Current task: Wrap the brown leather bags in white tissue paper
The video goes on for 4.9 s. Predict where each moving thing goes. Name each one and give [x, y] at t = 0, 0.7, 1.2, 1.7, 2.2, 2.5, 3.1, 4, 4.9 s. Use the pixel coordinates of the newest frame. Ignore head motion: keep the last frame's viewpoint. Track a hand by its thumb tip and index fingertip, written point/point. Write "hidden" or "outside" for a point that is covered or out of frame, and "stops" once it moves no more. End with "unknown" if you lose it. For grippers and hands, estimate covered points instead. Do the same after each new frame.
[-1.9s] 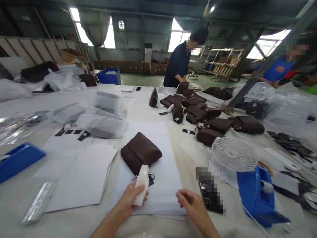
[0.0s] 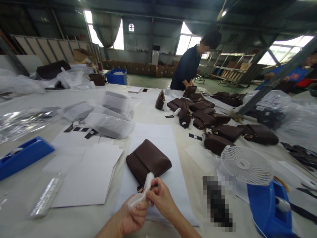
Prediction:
brown leather bag with tag and wrapped tassel: [149, 161] [150, 163] [149, 164] [149, 164] [162, 157] [167, 173] [169, 170] [157, 165] [157, 163]
left hand: [145, 194]/[145, 199] [148, 194]/[140, 208] [145, 198]/[145, 200] [140, 177]/[144, 177] [137, 176]/[140, 163] [143, 195]/[158, 178] [143, 178]/[144, 165] [130, 169]/[132, 160] [146, 171]/[152, 158]
right hand: [146, 190]/[152, 186] [151, 193]/[154, 190] [175, 170]/[176, 165] [157, 156]/[157, 156] [177, 154]/[169, 150] [182, 167]/[178, 166] [181, 169]/[182, 169] [169, 155]/[169, 154] [174, 139]/[176, 133]

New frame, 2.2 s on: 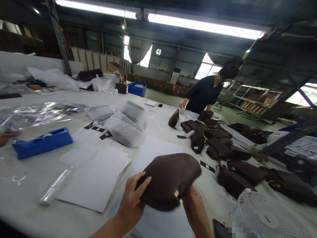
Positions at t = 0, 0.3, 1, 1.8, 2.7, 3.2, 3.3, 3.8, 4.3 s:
brown leather bag with tag and wrapped tassel: [169, 180] [171, 200] [172, 197] [160, 187] [160, 184] [161, 179] [161, 179] [161, 184] [161, 190]
white tissue paper sheet: [159, 152] [159, 152] [159, 152] [159, 152] [159, 152] [160, 156] [160, 155] [163, 148] [159, 162]
left hand: [143, 193]/[149, 180] [143, 219]/[163, 203] [145, 198]/[148, 183] [134, 183]/[138, 173] [149, 191]/[158, 177] unknown
right hand: [189, 182]/[179, 175] [191, 198]/[184, 195] [188, 201]/[187, 201] [177, 180]/[176, 179] [183, 164]/[186, 157] [173, 149]/[169, 144] [172, 148]/[169, 144] [175, 158]/[170, 151] [173, 179]/[167, 172]

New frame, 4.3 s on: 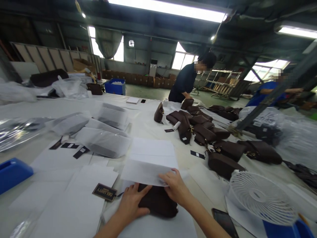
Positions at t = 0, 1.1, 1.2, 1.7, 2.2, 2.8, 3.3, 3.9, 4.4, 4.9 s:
brown leather bag with tag and wrapped tassel: [158, 197] [153, 188] stops
white tissue paper sheet: [149, 171] [152, 182] [153, 182] [153, 183] stops
left hand: [144, 209]/[150, 184] [145, 218]/[143, 218] [152, 220]/[153, 207] [145, 206]/[155, 198] [147, 205]/[156, 198] [148, 206]/[155, 198] [149, 207]/[156, 200] [151, 208]/[157, 200] [148, 206]/[155, 198] [148, 206]/[155, 198]
right hand: [168, 185]/[159, 179] [168, 209]/[160, 189] [168, 209]/[160, 189] [168, 213]/[159, 192] [171, 230]/[165, 207] outside/[153, 229] [212, 183]/[211, 176] [209, 178]/[206, 173] outside outside/[154, 233]

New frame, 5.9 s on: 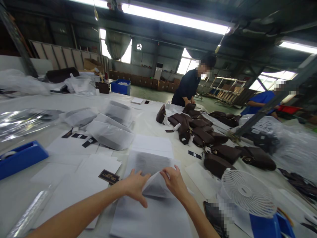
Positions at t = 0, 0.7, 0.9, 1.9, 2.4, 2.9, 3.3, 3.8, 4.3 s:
white tissue paper sheet: [155, 178] [152, 174] [153, 173] [154, 182] [150, 182] [150, 183] [149, 182] [155, 182] [155, 179]
strip of clear tape: hidden hidden hidden hidden hidden outside outside [174, 169] [165, 160]
left hand: [148, 195]/[152, 177] [140, 160]/[140, 162] [141, 160]/[139, 162] [153, 190]/[159, 174] [149, 185]/[155, 176] [149, 185]/[155, 176] [150, 187]/[156, 176] [153, 189]/[159, 173] [154, 190]/[158, 173]
right hand: [162, 171]/[162, 174] [162, 161]/[163, 163] [163, 162]/[164, 164] [182, 170]/[180, 170] outside outside outside [177, 170]/[174, 174] [162, 155]/[166, 155]

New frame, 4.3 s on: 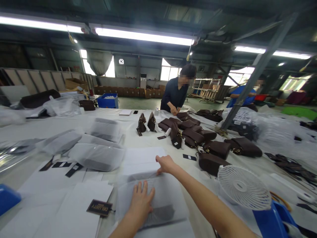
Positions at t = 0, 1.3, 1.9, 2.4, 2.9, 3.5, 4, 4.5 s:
white tissue paper sheet: [151, 197] [145, 202] [147, 201] [150, 200] [147, 199] [148, 199] stops
strip of clear tape: hidden hidden outside [189, 193] [139, 181] [155, 169] [156, 175] [155, 176]
left hand: [151, 210]/[153, 188] [144, 207]/[151, 193] [145, 208]/[152, 192] [154, 211]/[154, 189] [153, 208]/[153, 188] [154, 210]/[155, 188] [154, 210]/[155, 189] [152, 209]/[154, 189]
right hand: [154, 167]/[158, 166] outside outside [190, 197]/[190, 200] [141, 182]/[140, 183] [156, 165]/[158, 169] [158, 173]/[157, 173] [157, 172]/[156, 173]

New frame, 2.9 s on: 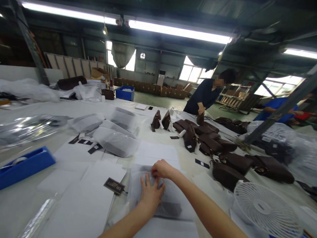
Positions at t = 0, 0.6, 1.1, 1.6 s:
strip of clear tape: [153, 173] [169, 166] [169, 172] [167, 173]
right hand: [154, 174]/[153, 175] [170, 162]/[171, 167] [171, 170]/[170, 171] [170, 169]/[168, 170]

